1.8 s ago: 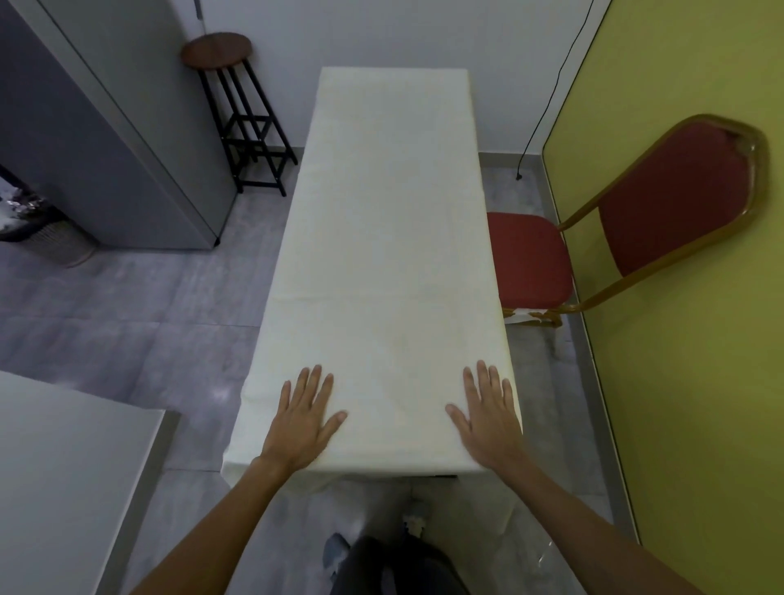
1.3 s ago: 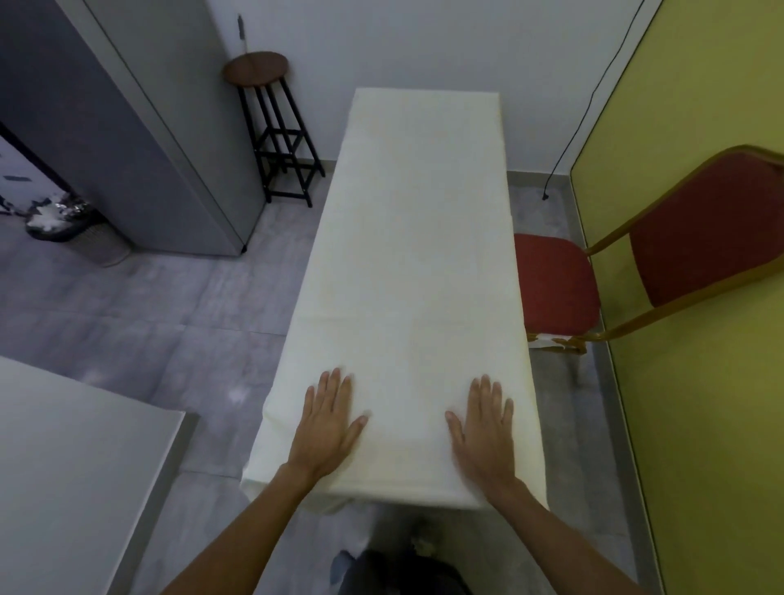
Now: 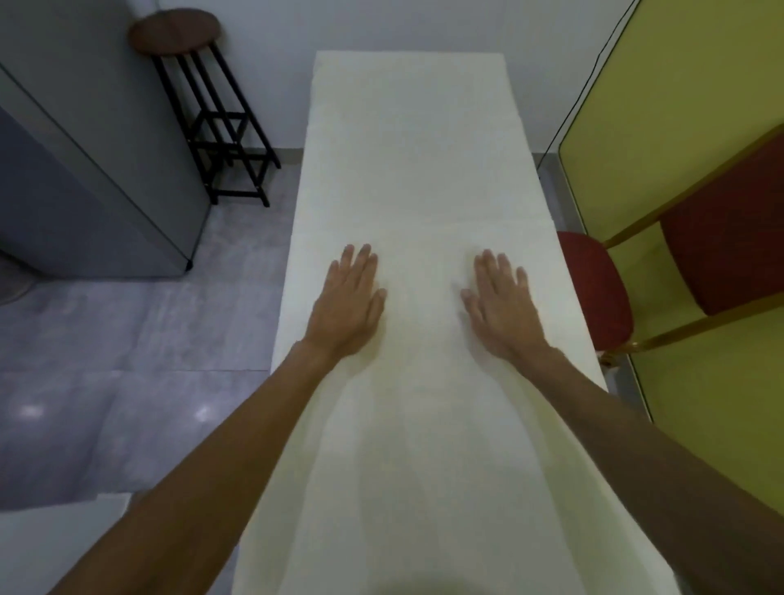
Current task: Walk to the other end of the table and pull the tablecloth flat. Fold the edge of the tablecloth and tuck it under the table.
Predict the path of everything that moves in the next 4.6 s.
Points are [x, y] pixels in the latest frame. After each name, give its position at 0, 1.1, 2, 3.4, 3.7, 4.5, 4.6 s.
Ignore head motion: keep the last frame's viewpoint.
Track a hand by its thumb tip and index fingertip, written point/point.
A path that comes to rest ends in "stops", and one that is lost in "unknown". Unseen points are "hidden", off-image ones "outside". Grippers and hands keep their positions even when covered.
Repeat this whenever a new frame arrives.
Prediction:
left hand: [381, 292]/[369, 262] [313, 220]/[289, 204] [419, 265]/[408, 242] outside/[274, 546] outside/[393, 593] outside outside
right hand: [468, 291]/[483, 264] [517, 205]/[540, 190] [412, 275]/[418, 246] [590, 582]/[616, 515] outside/[510, 573] outside outside

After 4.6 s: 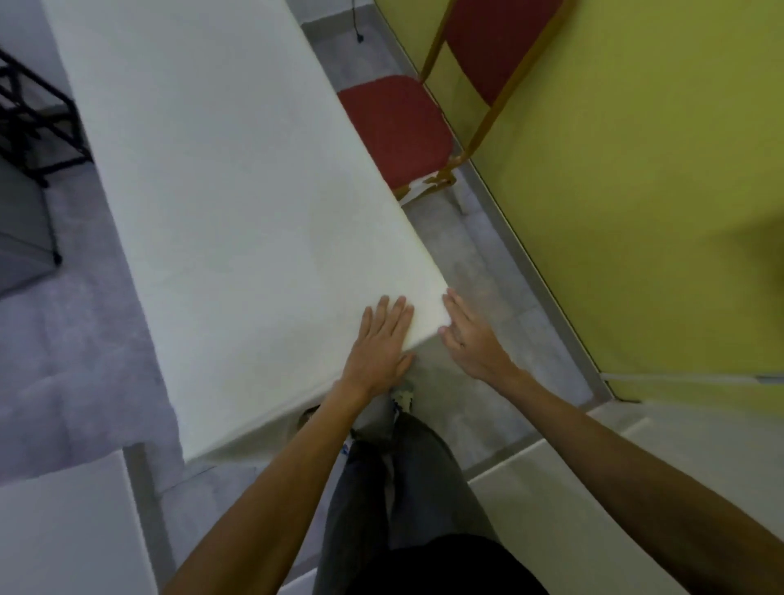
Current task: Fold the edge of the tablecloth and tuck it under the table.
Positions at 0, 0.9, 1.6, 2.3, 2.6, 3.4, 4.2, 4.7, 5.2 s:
cream-white tablecloth: [245, 221] [303, 236] [311, 251] [302, 254] [295, 246] [301, 237] [237, 188] [244, 230] [211, 252]
left hand: [410, 354]/[407, 310] [462, 328]/[455, 316] [466, 327]/[458, 319] [460, 333]/[457, 326] [459, 331]/[463, 316] [452, 327]/[473, 295] [323, 392]/[326, 347] [222, 454]/[190, 413] [209, 468]/[196, 445]
right hand: [444, 328]/[448, 297] [463, 347]/[465, 346] [463, 346]/[466, 350] [437, 393]/[437, 387] [396, 370]/[408, 361] [427, 345]/[407, 347] [373, 313]/[399, 293] [244, 445]/[231, 402] [212, 453]/[190, 430]

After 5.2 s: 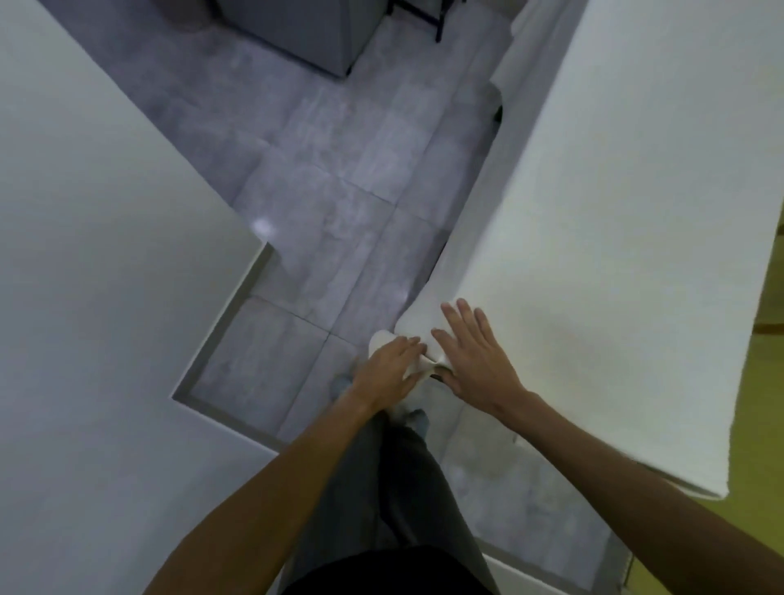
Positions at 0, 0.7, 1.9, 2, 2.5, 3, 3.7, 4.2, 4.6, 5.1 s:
cream-white tablecloth: [625, 245] [565, 207] [567, 316] [548, 322] [495, 372] [504, 397] [556, 344] [550, 339] [531, 376] [548, 330]
left hand: [420, 373]/[422, 344] [394, 387]/[392, 387] [443, 395]/[419, 392] [429, 384]/[406, 372] [412, 367]/[411, 348] [432, 364]/[415, 342] [447, 374]/[412, 369] [437, 391]/[408, 387] [424, 374]/[399, 371] [437, 373]/[404, 371]
right hand: [439, 368]/[440, 335] [432, 364]/[430, 365] [441, 369]/[436, 359] [439, 371]/[435, 361] [441, 370]/[434, 364] [439, 377]/[434, 364] [444, 373]/[435, 369] [441, 375]/[433, 368] [442, 371]/[436, 363] [443, 368]/[431, 361]

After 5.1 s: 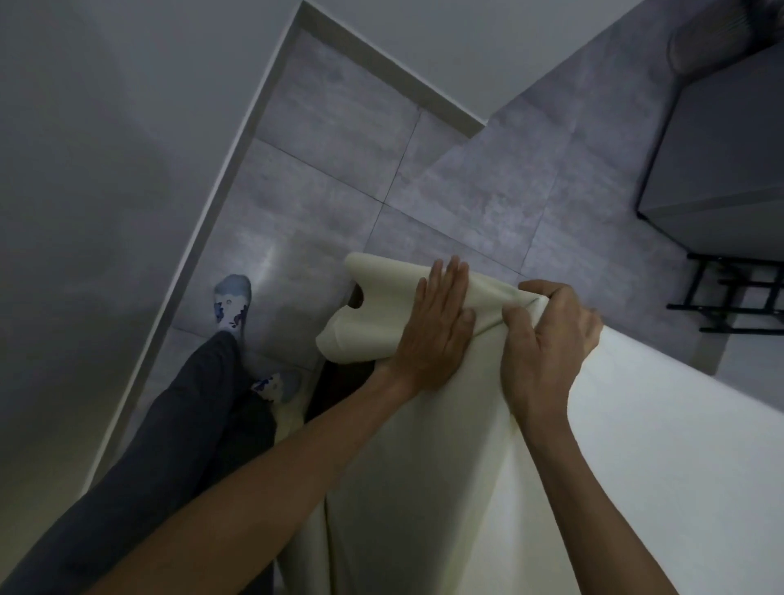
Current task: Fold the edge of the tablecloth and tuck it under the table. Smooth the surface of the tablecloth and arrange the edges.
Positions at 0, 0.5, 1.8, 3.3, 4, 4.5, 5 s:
cream-white tablecloth: [625, 460] [625, 464] [604, 455] [582, 453] [583, 491] stops
left hand: [465, 308]/[457, 263] [480, 309]/[465, 258] [453, 309]/[446, 268] [467, 287]/[448, 274] [569, 464]/[606, 420] [588, 451]/[637, 425] [621, 355]/[613, 364]
right hand: [521, 307]/[524, 289] [522, 310]/[584, 268] [522, 282]/[559, 271] [535, 290]/[586, 272] [548, 562]/[590, 586] outside [608, 415]/[564, 462]

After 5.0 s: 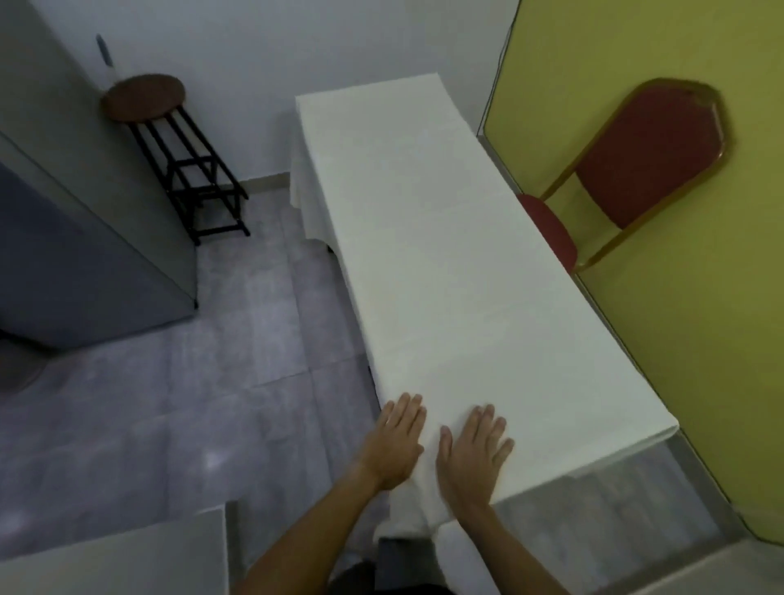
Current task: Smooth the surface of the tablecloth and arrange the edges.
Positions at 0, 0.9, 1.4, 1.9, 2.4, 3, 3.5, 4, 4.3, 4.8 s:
left hand: [418, 450]/[411, 424] [388, 343]/[411, 325] [358, 221]/[377, 206] [399, 224]/[420, 217] [366, 160]/[383, 149] [359, 163]/[378, 153] [352, 142]/[371, 134] [348, 121]/[365, 115] [337, 111]/[354, 101] [317, 106]/[328, 91]
right hand: [449, 431]/[480, 420] [424, 392]/[461, 399] [424, 382]/[464, 393] [400, 235]/[426, 240] [395, 229]/[424, 240] [379, 199]/[404, 205] [363, 151]/[385, 156] [355, 128]/[375, 130] [348, 126]/[372, 129] [325, 109]/[345, 107]

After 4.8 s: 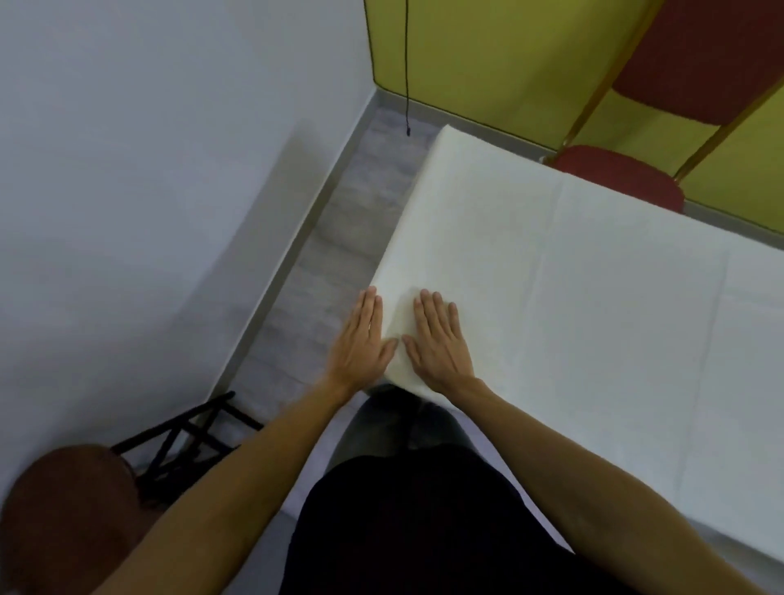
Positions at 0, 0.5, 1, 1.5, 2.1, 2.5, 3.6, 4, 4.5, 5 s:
cream-white tablecloth: [588, 331] [588, 331] [588, 331] [579, 294] [574, 293] [564, 292] [553, 284] [564, 288] [556, 286] [544, 282]
left hand: [394, 341]/[374, 300] [386, 375]/[356, 334] [354, 368]/[323, 326] [346, 365]/[345, 334] [357, 373]/[355, 337] [333, 363]/[339, 332] [316, 269]/[332, 256] [394, 261]/[403, 242] [371, 271]/[384, 276] [365, 312]/[375, 303]
right hand: [409, 335]/[422, 302] [379, 363]/[383, 330] [344, 344]/[352, 307] [346, 342]/[353, 305] [345, 342]/[354, 304] [343, 345]/[354, 303] [334, 352]/[341, 309] [337, 355]/[336, 325] [342, 357]/[352, 338] [340, 354]/[350, 338]

